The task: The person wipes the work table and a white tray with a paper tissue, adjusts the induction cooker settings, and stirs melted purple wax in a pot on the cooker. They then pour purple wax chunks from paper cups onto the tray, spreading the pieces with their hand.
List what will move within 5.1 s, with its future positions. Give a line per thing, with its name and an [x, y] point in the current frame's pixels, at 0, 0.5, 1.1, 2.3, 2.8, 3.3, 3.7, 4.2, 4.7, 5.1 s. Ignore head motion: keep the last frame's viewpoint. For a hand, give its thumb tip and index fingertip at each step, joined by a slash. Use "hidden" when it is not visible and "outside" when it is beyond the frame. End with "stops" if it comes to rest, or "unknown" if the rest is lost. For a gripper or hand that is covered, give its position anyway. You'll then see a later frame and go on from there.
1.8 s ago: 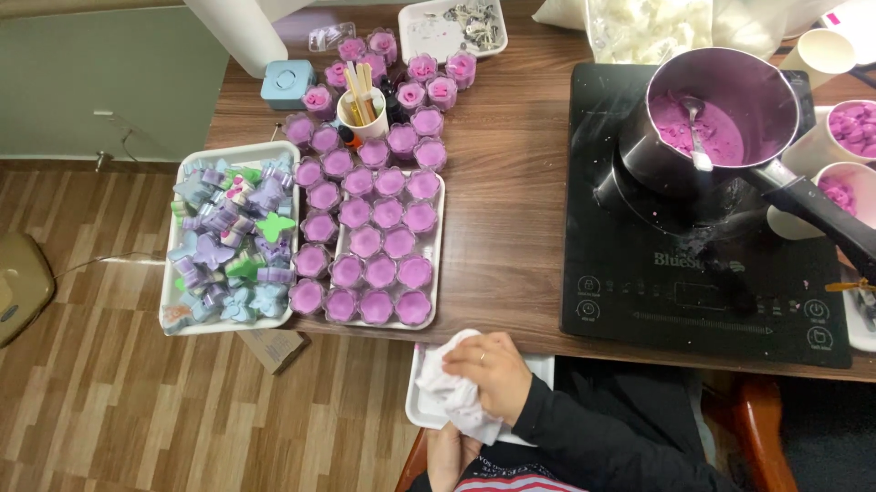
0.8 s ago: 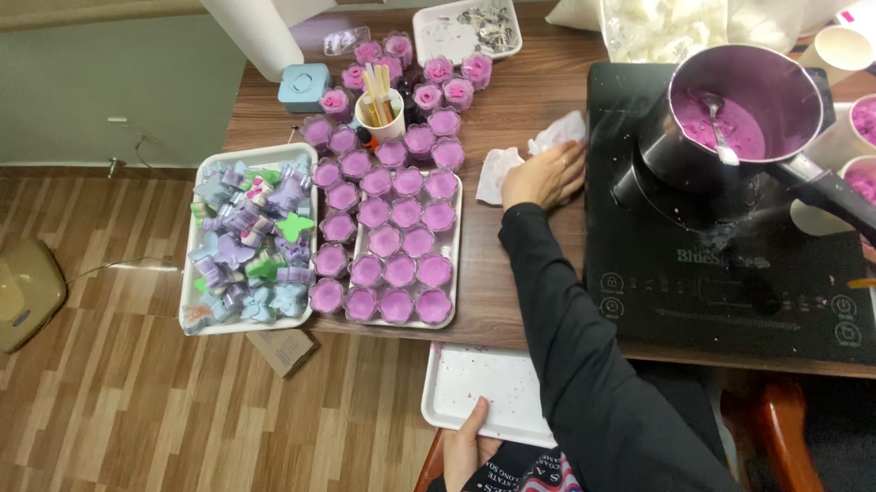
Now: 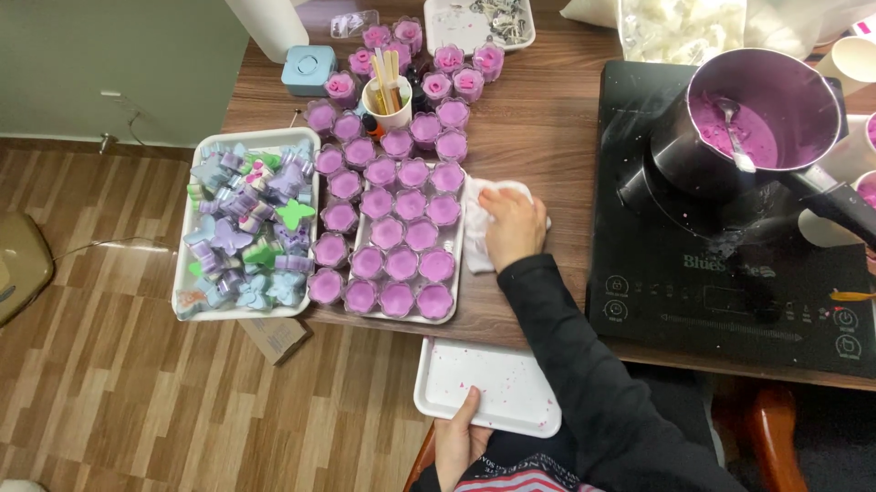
white plastic tray with purple wax specks: [489, 388] [486, 392] [483, 407] [503, 329] [523, 258] [521, 228] [516, 224] [526, 223] [546, 242] [546, 242]
pink-stained crumpled tissue wad: [486, 219] [479, 310] [461, 401] [591, 272] [601, 218] [615, 178] [594, 186] [596, 181] [566, 189] [539, 183]
white paper tissue: [493, 219] [483, 328] [472, 416] [639, 311] [646, 253] [655, 211] [632, 213] [639, 206] [636, 213] [627, 212]
left hand: [472, 391]/[471, 376] [468, 392]/[474, 377] [466, 424]/[458, 394] [452, 312]/[456, 303] [474, 212]/[480, 223] [491, 177]/[480, 204] [497, 176]/[482, 200] [507, 200]/[473, 166] [551, 182]/[516, 129] [532, 172]/[521, 150]
right hand: [497, 215]/[481, 200] [500, 304]/[474, 294] [485, 391]/[462, 397] [614, 260]/[589, 250] [622, 212]/[603, 203] [645, 167]/[616, 161] [623, 173]/[596, 168] [636, 160]/[594, 160] [626, 167]/[584, 170] [620, 171]/[579, 176]

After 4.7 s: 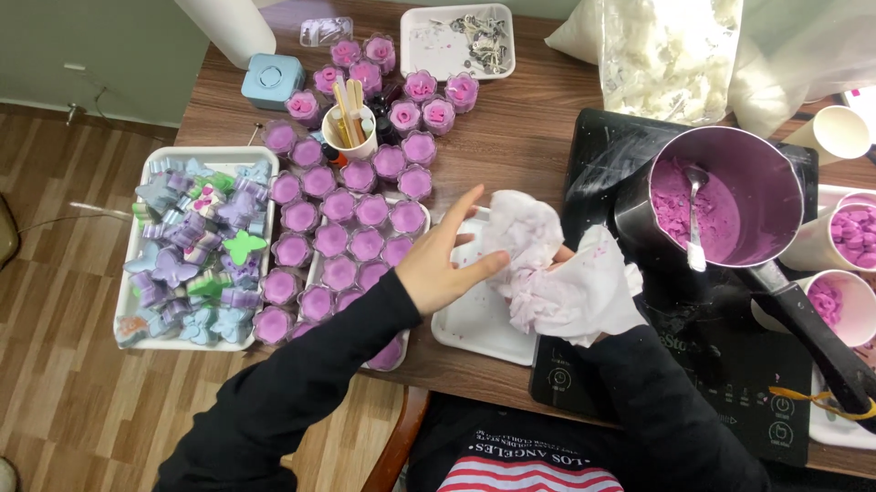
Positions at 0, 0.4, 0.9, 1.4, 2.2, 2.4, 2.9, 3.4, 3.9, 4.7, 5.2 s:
pink-stained crumpled tissue wad: [524, 253] [494, 250] [520, 243] [538, 228] [506, 255] [500, 278] [511, 301] [492, 219] [506, 162] [506, 155] [514, 153]
white paper tissue: [591, 290] [584, 285] [602, 279] [564, 206] [526, 259] [514, 280] [563, 232] [583, 235] [543, 239] [539, 198] [568, 285]
left hand: [501, 261]/[473, 190] [483, 247]/[474, 219] [504, 252]/[500, 211] [543, 254]/[521, 198] [495, 244]/[492, 216] [505, 257]/[501, 239] [526, 317]/[520, 241] [473, 223]/[486, 194] [499, 172]/[488, 146] [489, 177]/[484, 160] [502, 224]/[499, 170]
right hand: [586, 240]/[545, 233] [581, 242]/[540, 237] [582, 238]/[539, 237] [573, 228]/[553, 209] [518, 293]/[550, 203] [502, 312]/[508, 231] [527, 272]/[526, 250] [587, 268]/[582, 208] [570, 260]/[554, 225] [529, 229]/[520, 220] [579, 319]/[560, 306]

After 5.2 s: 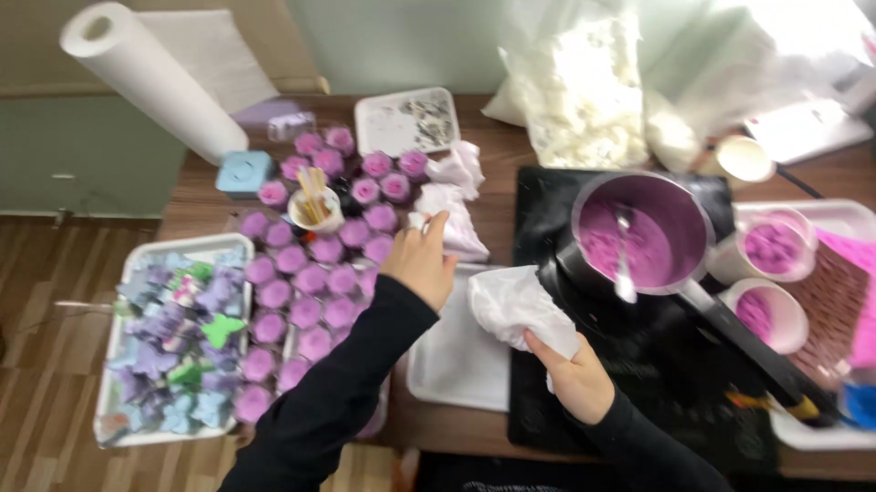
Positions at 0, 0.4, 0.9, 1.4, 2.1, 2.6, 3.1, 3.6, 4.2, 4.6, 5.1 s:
white paper tissue: [517, 307] [592, 381] [660, 432] [684, 399] [748, 381] [634, 356] [573, 335] [744, 412] [551, 363] [509, 332] [662, 325]
left hand: [452, 258]/[442, 211] [565, 398]/[538, 339] [668, 454]/[649, 398] [704, 456]/[717, 401] [683, 421]/[695, 402] [622, 401]/[627, 377] [554, 392]/[551, 368] [565, 405]/[542, 350] [515, 418]/[496, 362] [497, 415]/[480, 352] [503, 392]/[493, 335]
right hand: [530, 337]/[514, 327] [620, 403]/[598, 378] [661, 441]/[657, 414] [706, 438]/[689, 414] [761, 418]/[756, 374] [635, 398]/[635, 370] [597, 374]/[586, 351] [745, 452]/[746, 423] [562, 423]/[561, 372] [534, 368]/[520, 343] [654, 370]/[661, 326]

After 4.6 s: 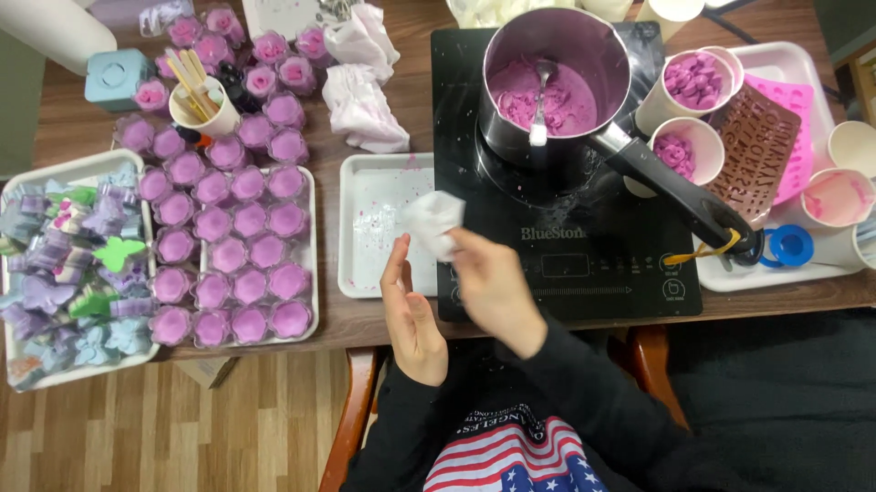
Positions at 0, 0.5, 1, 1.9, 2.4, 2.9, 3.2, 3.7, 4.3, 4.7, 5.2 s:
white paper tissue: [434, 221] [588, 192] [506, 197] [446, 166] [457, 136] [427, 123] [409, 206] [400, 187] [477, 212] [484, 176] [467, 188]
left hand: [413, 294]/[398, 241] [418, 272]/[413, 223] [412, 258]/[412, 215] [337, 265]/[338, 223] [368, 241]/[378, 201] [356, 233]/[374, 199] [335, 232]/[354, 195] [400, 234]/[377, 194] [466, 231]/[464, 209] [445, 206]/[437, 185] [428, 197]/[423, 180]
right hand: [462, 253]/[447, 231] [583, 239]/[586, 193] [500, 240]/[496, 200] [467, 211]/[448, 176] [434, 186]/[454, 131] [439, 175]/[431, 130] [434, 240]/[410, 208] [427, 222]/[407, 196] [485, 215]/[478, 198] [490, 194]/[480, 167] [485, 208]/[458, 180]

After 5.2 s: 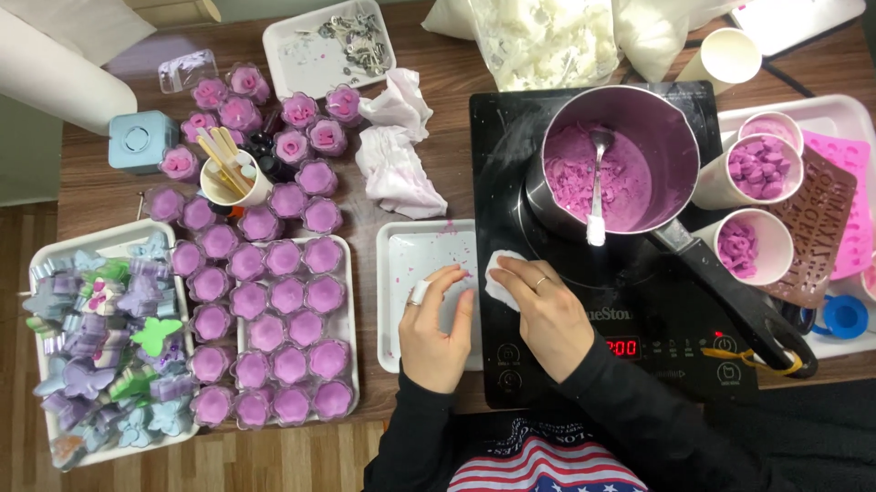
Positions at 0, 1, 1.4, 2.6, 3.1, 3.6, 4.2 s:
white paper tissue: [505, 277] [489, 312] [498, 195] [514, 154] [513, 213] [513, 296] [474, 295]
left hand: [467, 294]/[460, 276] [475, 313]/[469, 299] [479, 228]/[484, 213] [484, 168]/[514, 156] [498, 228]/[519, 215] [477, 320]/[513, 306] [438, 321]/[468, 301]
right hand: [524, 298]/[496, 270] [513, 331]/[506, 297] [591, 304]/[589, 291] [500, 311]/[491, 303] [507, 320]/[497, 312] [517, 341]/[505, 329] [553, 332]/[544, 321]

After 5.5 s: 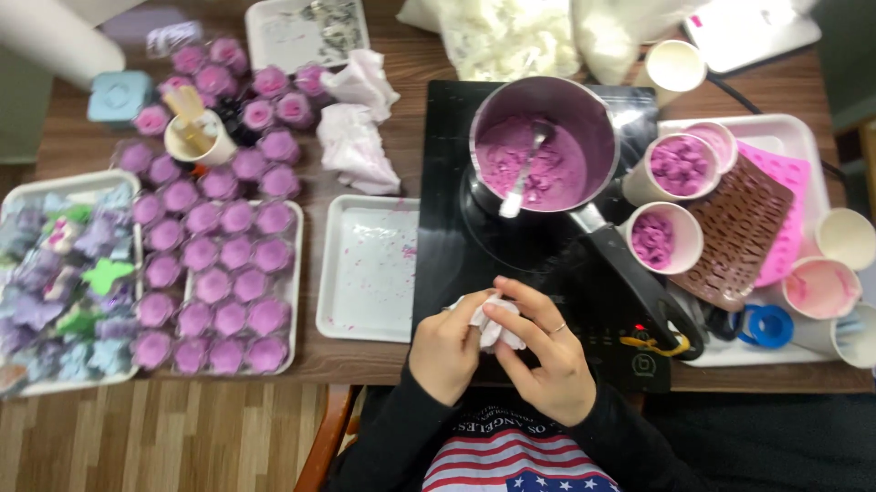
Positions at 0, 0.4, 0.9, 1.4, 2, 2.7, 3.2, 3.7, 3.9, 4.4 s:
white plastic tray with purple wax specks: [370, 268] [370, 268] [375, 279] [354, 280] [356, 284] [458, 245] [400, 148] [462, 82] [470, 80] [508, 89]
white paper tissue: [498, 323] [472, 306] [449, 281] [435, 274] [457, 275] stops
metal spoon with white handle tip: [526, 169] [526, 169] [526, 169] [526, 169] [526, 169] [526, 169] [526, 169] [523, 190] [558, 176] [653, 131]
left hand: [478, 320]/[491, 291] [374, 313]/[346, 286] [331, 322]/[312, 308] [296, 319]/[292, 312] [268, 329]/[269, 319] [391, 300]/[375, 220] [317, 183]/[339, 153] [370, 101]/[377, 87] [387, 77]/[394, 63] [434, 58]/[440, 25]
right hand: [500, 343]/[488, 311] [506, 311]/[490, 298] [479, 297]/[457, 283] [436, 312]/[424, 281] [437, 322]/[428, 282] [537, 312]/[530, 288] [551, 261]/[545, 208] [522, 229]/[513, 205] [577, 189]/[564, 174] [710, 147]/[730, 128]

